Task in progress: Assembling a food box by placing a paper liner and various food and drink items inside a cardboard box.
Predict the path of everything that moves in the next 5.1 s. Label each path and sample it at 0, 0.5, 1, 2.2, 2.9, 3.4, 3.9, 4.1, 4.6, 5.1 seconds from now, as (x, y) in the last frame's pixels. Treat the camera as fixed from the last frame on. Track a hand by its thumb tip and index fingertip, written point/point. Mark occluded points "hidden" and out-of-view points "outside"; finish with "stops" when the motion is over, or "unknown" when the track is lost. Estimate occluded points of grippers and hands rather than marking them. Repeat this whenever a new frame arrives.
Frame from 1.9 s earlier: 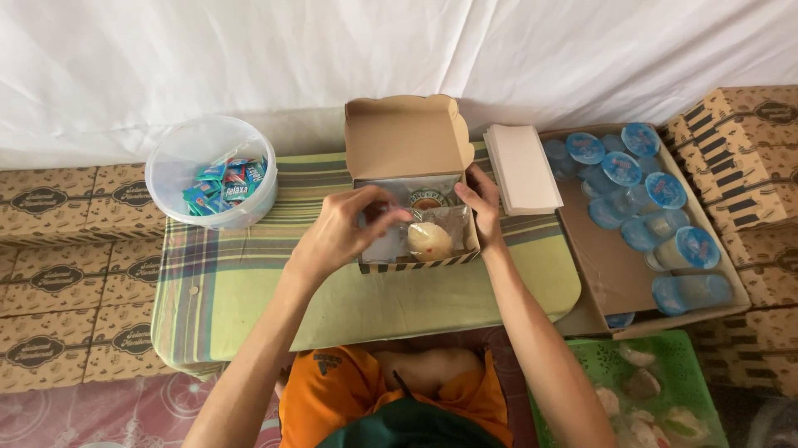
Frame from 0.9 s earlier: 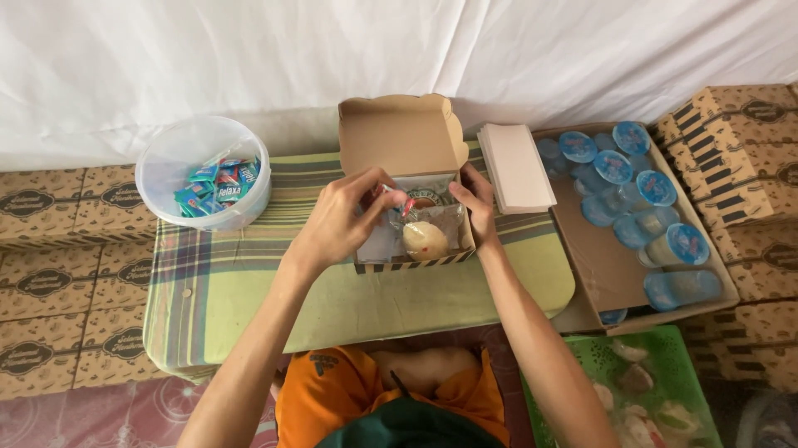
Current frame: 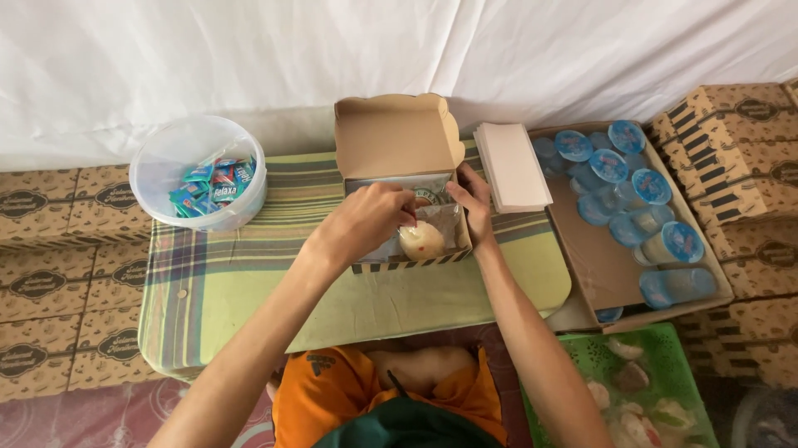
left hand: (414, 221)/(405, 221) (417, 212)/(412, 201) (339, 179)/(324, 157) (332, 179)/(335, 157) (334, 194)/(336, 176) (338, 202)/(345, 175) (382, 263)/(360, 211) (384, 266)/(362, 213) (380, 267)/(366, 220) (390, 274)/(366, 222)
right hand: (448, 182)/(438, 163) (448, 182)/(441, 160) (451, 177)/(441, 174) (473, 175)/(453, 161) (463, 177)/(446, 182) (486, 179)/(445, 175) (467, 169)/(445, 174) (467, 174)/(444, 175) (464, 234)/(455, 195) (448, 251)/(435, 215)

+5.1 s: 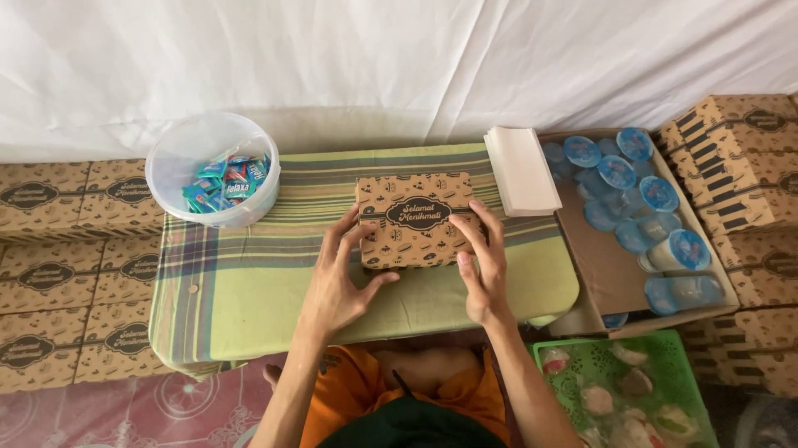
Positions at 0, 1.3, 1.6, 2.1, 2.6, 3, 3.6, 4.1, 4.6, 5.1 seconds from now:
left hand: (400, 277)/(377, 225) (423, 197)/(408, 165) (414, 197)/(398, 176) (363, 240)/(344, 218) (366, 231)/(362, 195) (359, 196)/(361, 144) (361, 211)/(374, 173) (351, 264)/(365, 235) (370, 281)/(378, 250) (472, 269)/(468, 218)
right hand: (459, 255)/(446, 219) (462, 245)/(456, 242) (462, 248)/(458, 229) (470, 248)/(470, 218) (485, 257)/(507, 214) (482, 250)/(502, 210) (486, 248)/(499, 213) (496, 243)/(501, 214) (486, 251)/(490, 216) (486, 241)/(481, 215)

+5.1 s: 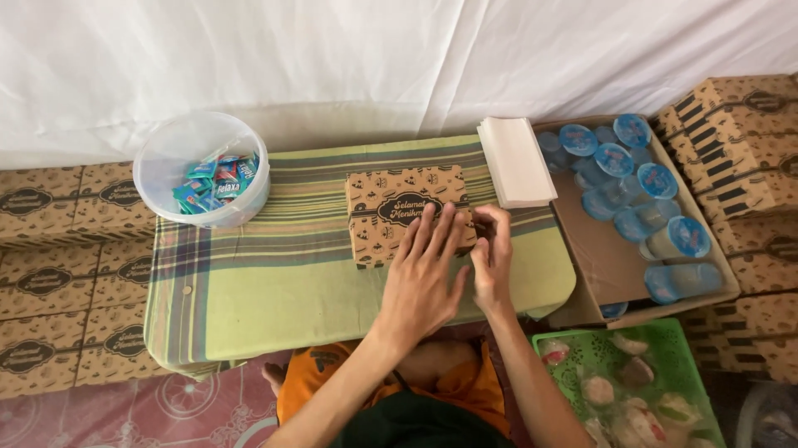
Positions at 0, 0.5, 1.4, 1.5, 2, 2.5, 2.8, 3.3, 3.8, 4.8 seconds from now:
patterned brown cardboard food box: (409, 217) (417, 215) (417, 213) (422, 212) (423, 199) (170, 175) outside outside outside outside
left hand: (468, 266)/(463, 214) (387, 212)/(388, 175) (379, 235)/(360, 229) (395, 241)/(365, 227) (453, 243)/(343, 218) (199, 219)/(44, 267) outside outside outside outside
right hand: (482, 237)/(476, 211) (478, 238)/(474, 208) (477, 245)/(479, 205) (484, 239)/(490, 199) (488, 242)/(488, 205) (500, 222)/(444, 217) (483, 222)/(440, 221) (474, 219)/(437, 217) (463, 229)/(439, 219) (450, 234)/(440, 219)

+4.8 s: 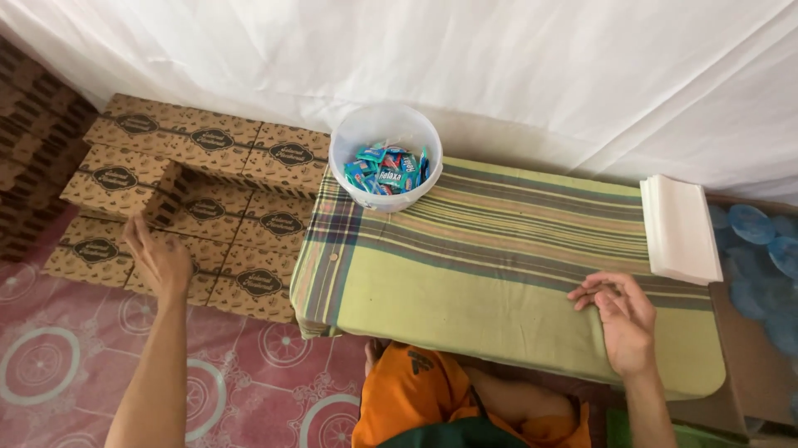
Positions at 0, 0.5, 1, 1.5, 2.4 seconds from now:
left hand: (170, 244)/(136, 214) (165, 246)/(136, 215) (157, 245)/(123, 210) (170, 245)/(121, 213) (334, 256)/(335, 251)
right hand: (601, 299)/(591, 279) (603, 300)/(597, 279) (599, 301)/(596, 279) (598, 300)/(594, 279) (591, 315)/(591, 296)

